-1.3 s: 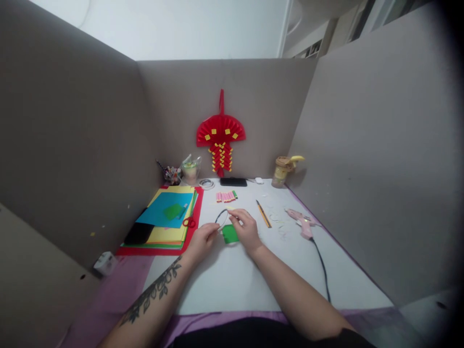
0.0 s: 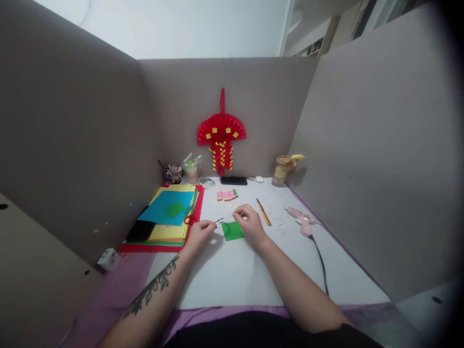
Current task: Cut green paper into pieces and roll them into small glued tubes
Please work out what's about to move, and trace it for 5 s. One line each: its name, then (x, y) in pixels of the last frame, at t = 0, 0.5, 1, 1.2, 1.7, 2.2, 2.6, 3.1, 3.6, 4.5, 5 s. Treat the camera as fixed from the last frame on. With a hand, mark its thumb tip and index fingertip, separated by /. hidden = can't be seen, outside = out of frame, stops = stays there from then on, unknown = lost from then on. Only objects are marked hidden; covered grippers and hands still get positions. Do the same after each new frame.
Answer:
white tape roll: (212, 230) (209, 220) (180, 213) stops
small green paper square: (233, 231) (233, 231) (233, 231) (233, 231) (234, 229) (230, 222) stops
short white tape strip: (228, 217) (222, 219) (236, 213) (237, 214) (238, 208) (234, 222) stops
left hand: (215, 226)/(217, 229) (209, 219)/(211, 220) (189, 213)/(186, 213) (212, 220)/(211, 216) (226, 229)/(228, 220) (223, 224)/(226, 221) (225, 229)/(228, 229) stops
right hand: (237, 214)/(235, 217) (237, 217)/(236, 220) (245, 216)/(243, 215) (245, 213)/(247, 214) (248, 211)/(255, 211) (241, 217)/(247, 212) (233, 224)/(237, 210) stops

